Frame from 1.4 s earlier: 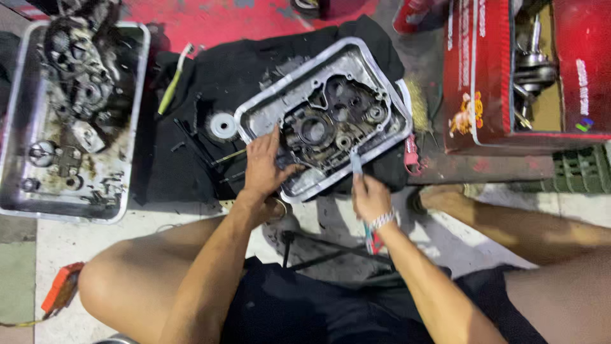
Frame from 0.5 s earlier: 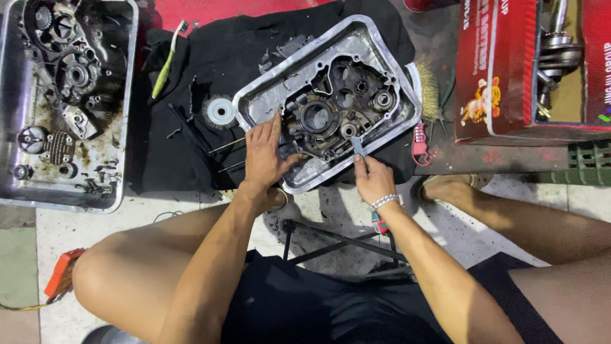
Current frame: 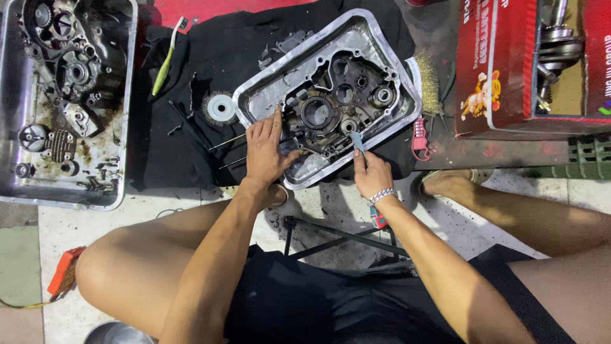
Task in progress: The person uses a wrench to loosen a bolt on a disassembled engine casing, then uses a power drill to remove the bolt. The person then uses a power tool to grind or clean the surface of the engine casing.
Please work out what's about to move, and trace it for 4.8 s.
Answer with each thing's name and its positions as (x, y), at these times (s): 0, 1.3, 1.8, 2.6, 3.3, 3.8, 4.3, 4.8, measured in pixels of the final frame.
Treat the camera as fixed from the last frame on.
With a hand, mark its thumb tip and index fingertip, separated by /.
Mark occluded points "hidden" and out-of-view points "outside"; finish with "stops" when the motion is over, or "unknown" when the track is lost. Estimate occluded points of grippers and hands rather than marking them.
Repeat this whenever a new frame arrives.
red and teal utility knife: (368, 181) (337, 206) (367, 180) (346, 193) (342, 197) (356, 192) (359, 192) (368, 186)
engine casing half with two long studs: (334, 107) (332, 105) (334, 103) (332, 105) (332, 103) (331, 99) stops
left hand: (299, 155)/(277, 107) (300, 155)/(273, 107) (299, 155)/(275, 106) (299, 155)/(273, 108) (299, 155)/(274, 108) (314, 159)/(277, 123) (317, 160)/(281, 127) (317, 166)/(289, 137)
right hand: (356, 150)/(360, 160) (321, 180)/(327, 188) (353, 148)/(354, 170) (332, 165)/(337, 178) (328, 168)/(330, 188) (345, 161)/(346, 182) (345, 159)/(351, 178) (352, 154)/(361, 163)

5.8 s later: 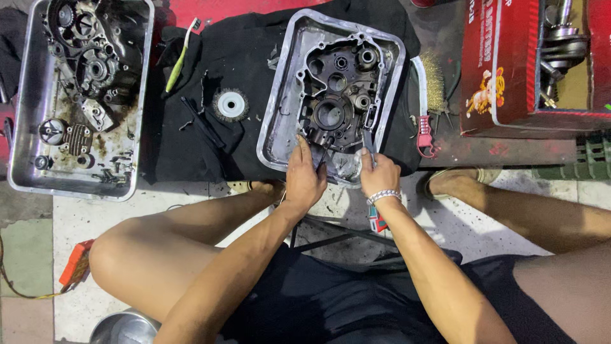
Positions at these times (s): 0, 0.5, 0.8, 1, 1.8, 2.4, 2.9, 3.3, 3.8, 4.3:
red and teal utility knife: (372, 182) (367, 182) (367, 183) (366, 183) (367, 185) (370, 186) (368, 184) (369, 193) (349, 191) (341, 194)
left hand: (323, 166)/(297, 135) (322, 166)/(296, 133) (323, 166)/(297, 133) (323, 165)/(298, 132) (322, 163)/(298, 130) (323, 167)/(299, 133) (320, 173)/(298, 133) (314, 166)/(288, 138) (314, 162)/(307, 164) (296, 146)/(291, 147)
right hand: (362, 148)/(368, 162) (353, 160)/(358, 166) (355, 154)/(364, 166) (353, 157)/(363, 161) (354, 157)/(363, 165) (349, 162)/(363, 168) (348, 165)/(363, 173) (352, 175)/(362, 165) (346, 164)/(340, 175) (343, 162)/(334, 180)

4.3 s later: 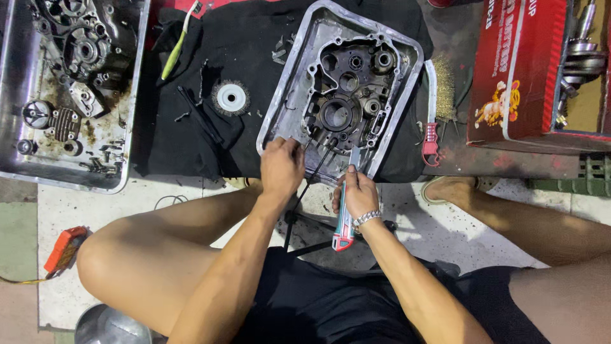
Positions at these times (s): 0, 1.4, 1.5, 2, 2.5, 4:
red and teal utility knife: (347, 199) (379, 187) stops
engine casing half with two long studs: (348, 95) (338, 92) stops
left hand: (302, 147)/(297, 148) (333, 166)/(326, 171) stops
right hand: (351, 165)/(340, 183) (371, 155)/(373, 167) stops

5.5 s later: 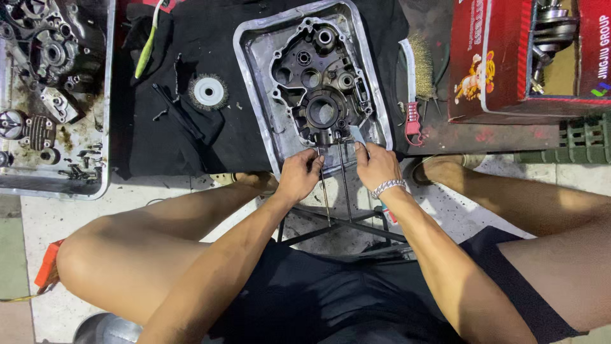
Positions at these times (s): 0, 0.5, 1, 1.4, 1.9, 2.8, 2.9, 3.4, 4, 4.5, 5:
red and teal utility knife: (373, 175) (374, 176) (376, 174) (378, 166) (379, 174) (378, 166) (377, 166) (379, 166) (368, 174) (362, 170) (361, 172)
right hand: (357, 145)/(365, 156) (357, 144)/(364, 154) (358, 146)/(364, 162) (361, 153)/(367, 159) (360, 146)/(369, 154) (358, 147)/(368, 155) (357, 150)/(368, 157) (358, 151)/(365, 158) (348, 140)/(348, 148) (347, 143)/(345, 145) (347, 146)/(346, 150)

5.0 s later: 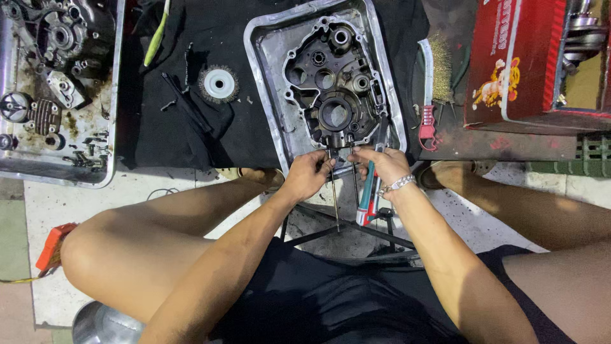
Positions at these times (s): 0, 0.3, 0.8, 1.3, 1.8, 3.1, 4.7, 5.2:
red and teal utility knife: (371, 178) (372, 177) (370, 177) (405, 182) (400, 183) (382, 186) hidden hidden
engine casing half with two long studs: (335, 85) (335, 84) (335, 86) (338, 100) (352, 116) (353, 120) outside outside
right hand: (358, 151)/(357, 154) (358, 147)/(358, 153) (360, 147)/(357, 149) (381, 162)/(385, 171) (378, 152)/(389, 161) (364, 151)/(371, 169) unknown

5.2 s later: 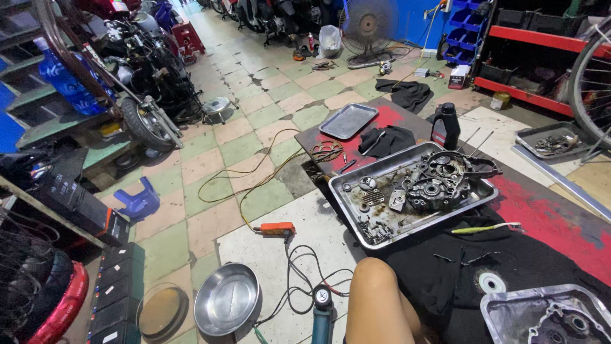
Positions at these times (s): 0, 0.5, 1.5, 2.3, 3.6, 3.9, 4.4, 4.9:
engine casing half with two long studs: (569, 329) (569, 329) outside outside outside outside outside outside
smaller rectangular metal tray: (547, 320) (547, 320) outside outside stops

